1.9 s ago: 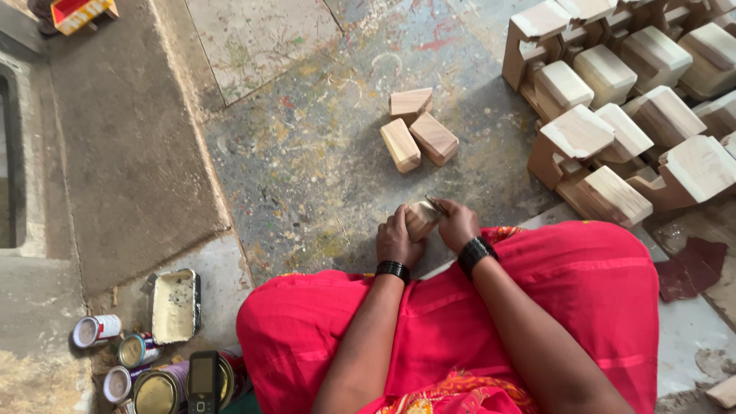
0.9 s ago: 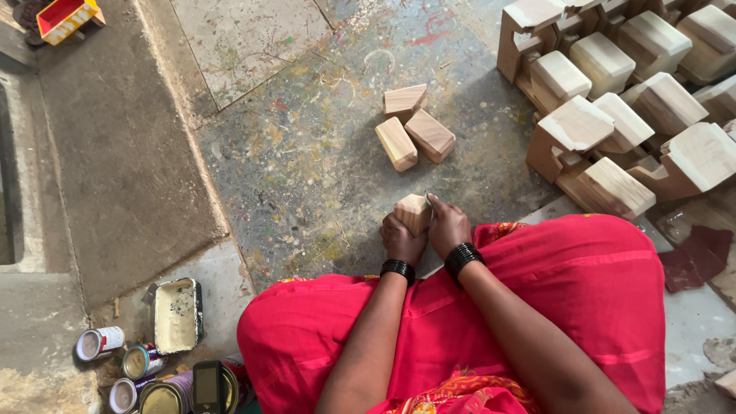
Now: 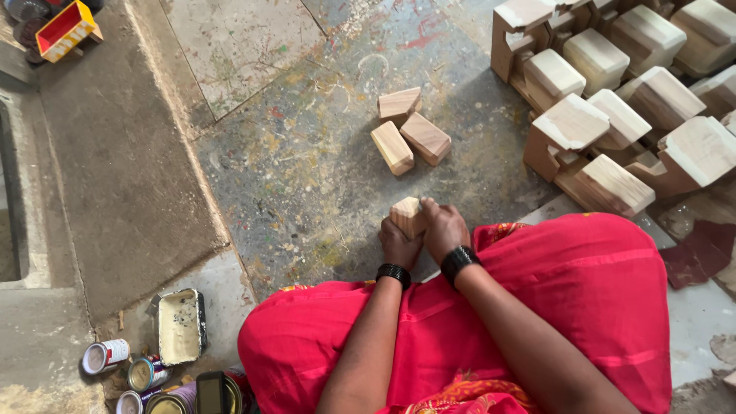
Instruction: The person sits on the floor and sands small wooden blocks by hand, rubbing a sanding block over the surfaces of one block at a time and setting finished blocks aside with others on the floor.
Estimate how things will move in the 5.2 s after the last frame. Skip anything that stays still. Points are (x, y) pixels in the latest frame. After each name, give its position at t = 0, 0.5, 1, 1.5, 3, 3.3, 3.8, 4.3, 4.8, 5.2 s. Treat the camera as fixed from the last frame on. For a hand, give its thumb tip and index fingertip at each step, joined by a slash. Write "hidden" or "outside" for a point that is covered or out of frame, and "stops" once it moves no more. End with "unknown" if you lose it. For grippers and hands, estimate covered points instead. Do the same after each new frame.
beveled wooden block: (407, 216) (406, 213) (413, 220) (422, 214) (428, 214) (428, 216) (427, 211) (428, 224) (423, 210) (421, 210)
dark sandpaper piece: hidden hidden (413, 204) (428, 219) hidden (431, 228) (426, 227) (469, 185) (453, 194) (440, 202)
left hand: (426, 228)/(393, 216) (425, 222)/(392, 210) (418, 237)/(405, 208) (426, 232)/(410, 209) (433, 241)/(408, 194) (429, 249)/(410, 197) (433, 238)/(407, 196) (414, 231)/(420, 202) (426, 238)/(403, 195) (424, 239)/(403, 198)
right hand: (428, 221)/(421, 206) (428, 221)/(419, 201) (421, 234)/(415, 208) (434, 230)/(424, 217) (438, 234)/(431, 222) (445, 236)/(432, 223) (438, 234)/(427, 221) (472, 190)/(467, 174) (432, 239)/(420, 215) (431, 233)/(422, 213)

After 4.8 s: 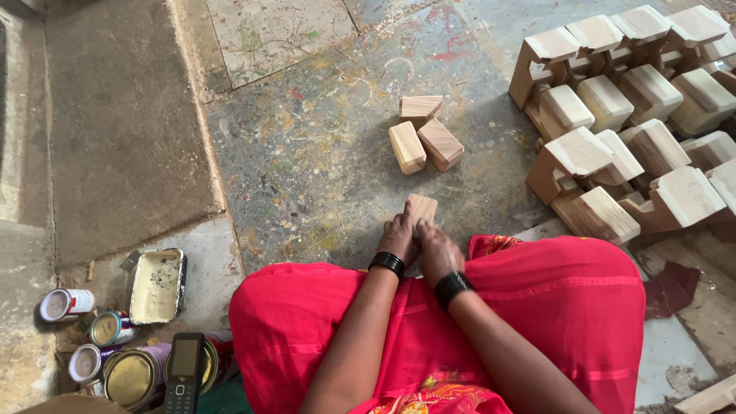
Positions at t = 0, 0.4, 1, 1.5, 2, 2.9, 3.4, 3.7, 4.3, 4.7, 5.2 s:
beveled wooden block: (421, 214) (420, 214) (417, 214) (422, 214) (424, 213) (443, 205) (448, 203) (437, 184) (419, 179) (420, 179) (420, 188)
dark sandpaper piece: (454, 203) (440, 208) (421, 216) (426, 228) (429, 232) (432, 212) (484, 199) (443, 184) (401, 167) (401, 191) (420, 176)
left hand: (419, 242)/(405, 195) (417, 242)/(405, 198) (423, 244)/(405, 203) (421, 241)/(406, 200) (422, 226)/(409, 181) (439, 220)/(425, 190) (454, 219)/(445, 183) (423, 165)/(441, 158) (395, 166)/(411, 152) (394, 167)/(416, 155) (399, 173)/(421, 166)
right hand: (427, 242)/(420, 217) (427, 236)/(422, 216) (434, 218)/(426, 205) (434, 235)/(427, 224) (424, 240)/(416, 227) (440, 220)/(433, 204) (492, 205)/(486, 192) (450, 199)/(443, 181) (405, 199)/(395, 178) (407, 199)/(398, 181) (423, 195)/(414, 176)

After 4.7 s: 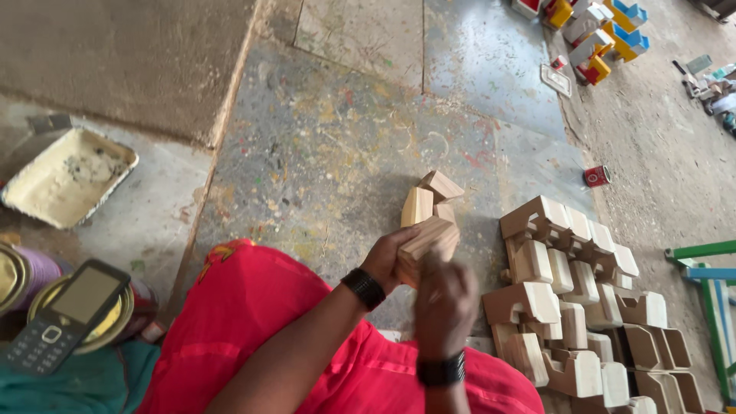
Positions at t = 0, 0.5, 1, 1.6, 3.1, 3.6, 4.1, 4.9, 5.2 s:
beveled wooden block: (427, 248) (417, 254) (402, 244) (375, 239) (386, 239) (391, 239) (403, 254) (391, 257) (384, 243)
dark sandpaper piece: (434, 258) (445, 252) (426, 257) (416, 246) (420, 254) (426, 257) (434, 247) (436, 250) (420, 257)
left hand: (414, 225)/(433, 226) (410, 231)/(426, 236) (399, 231)/(404, 234) (371, 228)/(375, 226) (386, 233)/(390, 229) (390, 231)/(395, 229) (400, 235)/(404, 227) (378, 233)/(394, 233) (372, 224)/(389, 233)
right hand: (435, 268)/(436, 248) (437, 268)/(441, 249) (426, 272)/(432, 249) (400, 271)/(408, 250) (408, 274)/(416, 252) (421, 277)/(430, 253) (427, 269)/(432, 248) (431, 271)/(434, 249) (414, 280)/(419, 256)

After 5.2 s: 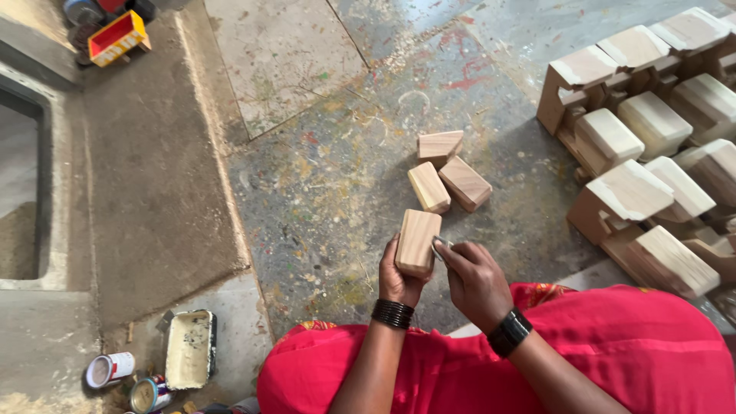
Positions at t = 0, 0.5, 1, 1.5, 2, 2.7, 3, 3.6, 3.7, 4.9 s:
beveled wooden block: (417, 243) (427, 249) (425, 245) (427, 246) (432, 255) (425, 249) (429, 246) (409, 244) stops
dark sandpaper piece: (440, 245) (435, 237) (420, 270) (420, 262) (444, 223) (435, 242) (449, 231) (426, 246) (419, 259) (437, 237)
left hand: (393, 234)/(416, 230) (402, 235)/(408, 230) (399, 236)/(407, 231) (400, 238)/(406, 232) (409, 238)/(416, 235) (398, 236)/(407, 232) (422, 237)/(424, 224) (394, 232)/(412, 230) (391, 232)/(409, 230) (397, 237)/(391, 236)
right hand: (451, 269)/(437, 246) (440, 265)/(427, 244) (435, 277)/(420, 255) (437, 276)/(420, 256) (446, 262)/(439, 238) (442, 262)/(432, 244) (456, 242)/(451, 222) (435, 266)/(426, 245) (433, 270)/(422, 248) (439, 271)/(430, 245)

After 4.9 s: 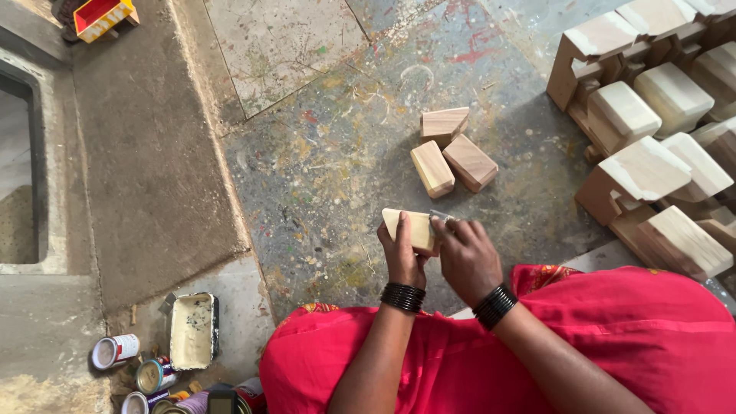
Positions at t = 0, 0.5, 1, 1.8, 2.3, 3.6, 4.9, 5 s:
beveled wooden block: (412, 231) (409, 230) (414, 232) (424, 226) (429, 225) (436, 227) (430, 225) (430, 225)
dark sandpaper piece: (440, 219) (434, 246) (444, 227) (443, 223) (437, 233) (449, 225) (450, 210) (442, 224)
left hand: (399, 219)/(394, 218) (395, 214)/(391, 212) (407, 219)/(397, 213) (410, 213)/(399, 202) (405, 221)/(413, 214) (420, 221)/(423, 210) (414, 222)/(416, 208) (411, 222)/(413, 207)
right hand: (442, 254)/(434, 227) (441, 256)/(427, 232) (443, 257)/(433, 233) (454, 244)/(441, 224) (451, 243)/(439, 223) (458, 242)/(446, 219) (458, 240)/(448, 219) (452, 247)/(439, 228)

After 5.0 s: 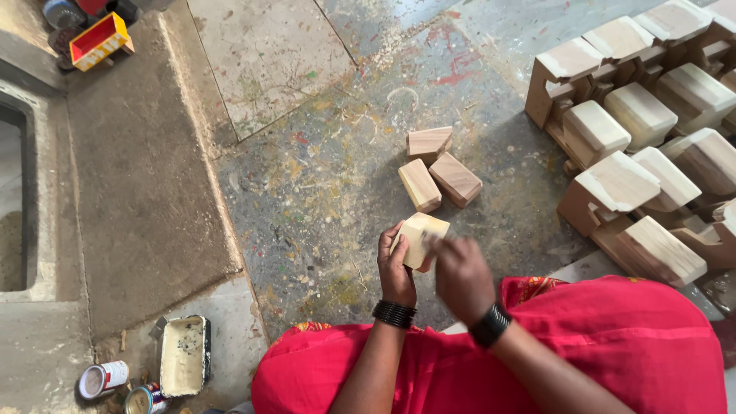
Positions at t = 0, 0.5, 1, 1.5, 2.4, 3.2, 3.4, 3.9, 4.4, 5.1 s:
beveled wooden block: (420, 240) (420, 240) (420, 232) (423, 233) (424, 236) (431, 241) (445, 249) (447, 247) (440, 252) (451, 247)
dark sandpaper piece: (430, 239) (418, 265) (457, 230) (437, 235) (443, 237) (472, 232) (473, 238) (479, 247) (462, 251) (452, 259)
left hand: (400, 238)/(403, 224) (399, 237)/(402, 225) (413, 243)/(400, 223) (428, 249)/(407, 219) (419, 242)/(410, 217) (405, 233)/(431, 225) (423, 237)/(428, 234) (425, 240)/(444, 239) (434, 250)/(425, 217) (449, 264)/(434, 228)
right hand: (441, 262)/(428, 243) (430, 279)/(414, 259) (463, 232)/(455, 222) (449, 254)/(436, 232) (451, 253)/(435, 235) (476, 230)/(471, 219) (465, 247)/(461, 235) (484, 250)/(478, 238) (465, 252)/(457, 238) (458, 277)/(449, 266)

